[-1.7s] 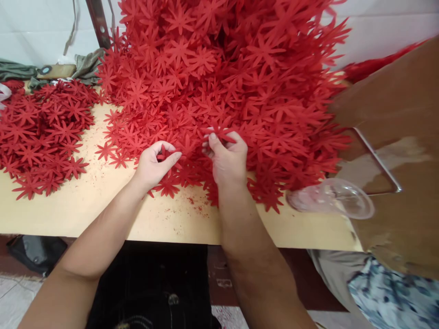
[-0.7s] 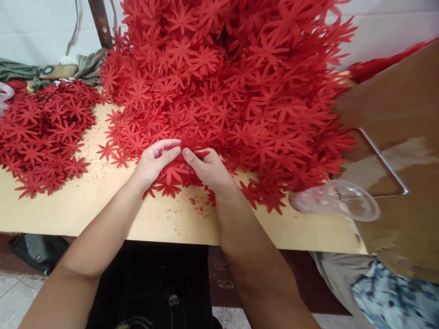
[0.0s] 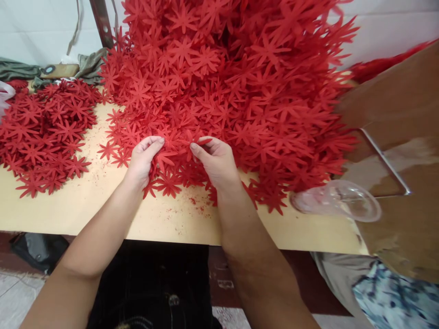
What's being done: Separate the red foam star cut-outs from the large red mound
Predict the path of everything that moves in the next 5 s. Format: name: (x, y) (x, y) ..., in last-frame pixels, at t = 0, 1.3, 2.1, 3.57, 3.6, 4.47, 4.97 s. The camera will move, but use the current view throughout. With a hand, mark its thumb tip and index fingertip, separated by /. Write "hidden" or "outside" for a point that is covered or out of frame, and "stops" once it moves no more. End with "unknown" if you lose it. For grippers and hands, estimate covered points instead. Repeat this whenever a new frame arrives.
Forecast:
red foam star cut-out stack: (176, 146) (182, 150) (181, 146) (175, 145) (175, 146) (176, 146) (185, 144)
left hand: (167, 139)/(161, 142) (185, 151)/(178, 153) (181, 143)/(175, 141) (170, 140)/(168, 141) (170, 140)/(169, 142) (178, 153)/(175, 140) (182, 147)/(178, 140)
right hand: (192, 146)/(196, 145) (181, 148)/(183, 153) (205, 138)/(213, 140) (188, 147)/(189, 135) (182, 151)/(182, 138) (178, 152)/(181, 140) (194, 139)/(193, 138)

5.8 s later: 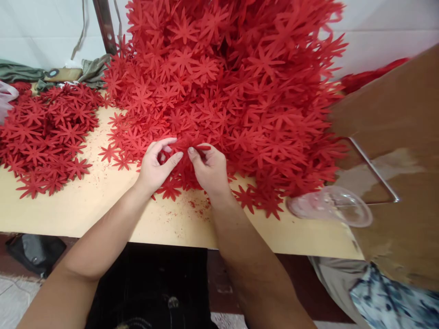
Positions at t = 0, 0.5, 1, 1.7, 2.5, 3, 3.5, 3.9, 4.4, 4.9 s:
red foam star cut-out stack: (185, 145) (174, 149) (179, 147) (176, 145) (186, 153) (184, 151) (182, 153) (179, 147) (184, 148) (182, 150)
left hand: (183, 156)/(179, 142) (168, 142)/(164, 148) (178, 147)/(168, 151) (168, 144)/(161, 146) (184, 159)/(179, 155) (182, 153)/(175, 155) (183, 159)/(179, 156) (174, 148)/(165, 151) (178, 151)/(172, 152) (175, 151)/(171, 151)
right hand: (188, 149)/(186, 152) (183, 154)/(185, 157) (194, 144)/(200, 161) (192, 145)/(197, 145) (200, 140)/(201, 143) (197, 143)/(209, 162) (186, 156)/(187, 161) (196, 148)/(201, 159) (195, 144)/(197, 150) (206, 138)/(205, 150)

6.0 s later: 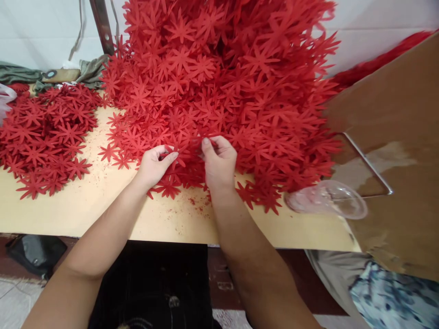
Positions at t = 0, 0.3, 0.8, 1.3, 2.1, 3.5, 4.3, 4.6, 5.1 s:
red foam star cut-out stack: (185, 150) (180, 146) (185, 150) (178, 147) (180, 150) (184, 149) (174, 150) (183, 143) (179, 146)
left hand: (183, 153)/(177, 155) (177, 147)/(166, 160) (185, 154)/(176, 151) (176, 145)/(166, 155) (178, 148)/(169, 158) (188, 156)/(186, 143) (180, 149)/(171, 151) (186, 149)/(174, 148) (185, 151)/(179, 153)
right hand: (201, 136)/(201, 144) (203, 135)/(204, 152) (181, 152)/(187, 155) (191, 144)/(199, 132) (205, 139)/(205, 127) (184, 147)/(183, 155) (173, 154)/(177, 153) (187, 145)/(189, 147) (184, 147)/(185, 148)

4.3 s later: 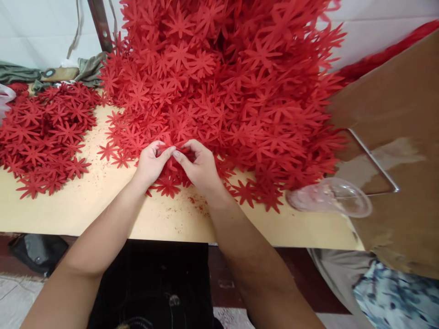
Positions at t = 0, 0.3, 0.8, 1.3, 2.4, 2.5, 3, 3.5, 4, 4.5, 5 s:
red foam star cut-out stack: (173, 148) (182, 141) (178, 144) (182, 149) (180, 150) (181, 148) (182, 150) (175, 146) (175, 144) (176, 145) (175, 149)
left hand: (179, 147)/(170, 149) (184, 148)/(172, 147) (183, 149)/(178, 151) (183, 149)/(173, 157) (181, 147)/(172, 156) (181, 146)/(171, 155) (181, 148)/(173, 151) (173, 145)/(170, 147) (167, 139)/(163, 143) (175, 146)/(171, 153) (169, 151)/(166, 137)
right hand: (172, 152)/(176, 151) (185, 143)/(188, 146) (183, 145)/(184, 147) (204, 135)/(204, 134) (181, 147)/(186, 146) (190, 141)/(195, 142) (208, 132)/(204, 148) (175, 152)/(178, 143) (198, 137)/(199, 138) (176, 148)/(179, 155) (199, 137)/(210, 132)

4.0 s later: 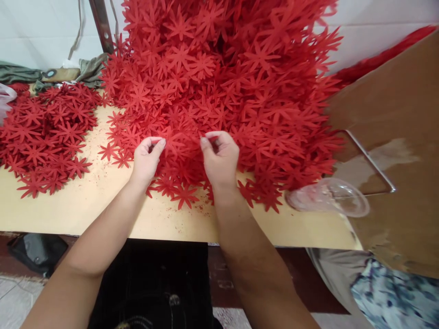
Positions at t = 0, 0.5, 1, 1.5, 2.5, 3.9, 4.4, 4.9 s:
red foam star cut-out stack: (176, 144) (177, 145) (176, 149) (174, 148) (181, 144) (168, 130) (166, 133) (173, 132)
left hand: (168, 139)/(164, 143) (176, 146)/(172, 153) (170, 151)/(166, 137) (175, 145)/(172, 143) (177, 145)/(174, 143) (160, 130)/(160, 139) (168, 132)/(160, 148) (174, 136)/(169, 140)
right hand: (198, 137)/(200, 138) (177, 148)/(180, 155) (199, 137)/(210, 132) (169, 155)/(174, 148) (190, 138)/(192, 147) (181, 122)/(188, 139) (162, 134)/(170, 136) (172, 126)/(181, 140)

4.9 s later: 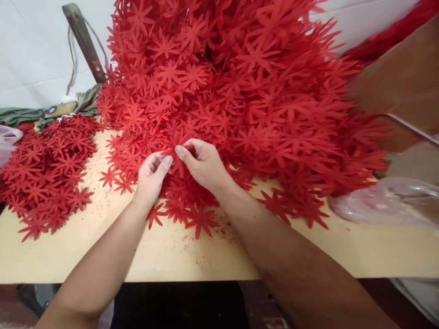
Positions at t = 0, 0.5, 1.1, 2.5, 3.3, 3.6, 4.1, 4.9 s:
red foam star cut-out stack: (174, 152) (162, 148) (163, 148) (163, 150) (176, 157) (174, 155) stops
left hand: (175, 158)/(171, 160) (161, 152)/(161, 156) (164, 151)/(158, 152) (161, 153)/(156, 159) (175, 160)/(171, 165) (176, 160)/(166, 169) (172, 159)/(166, 167) (167, 161)/(170, 156)
right hand: (171, 146)/(185, 159) (166, 159)/(173, 153) (173, 150)/(172, 144) (191, 138)/(191, 130) (177, 151)/(180, 150) (176, 155)/(175, 149) (173, 149)/(178, 146) (169, 152)/(174, 159)

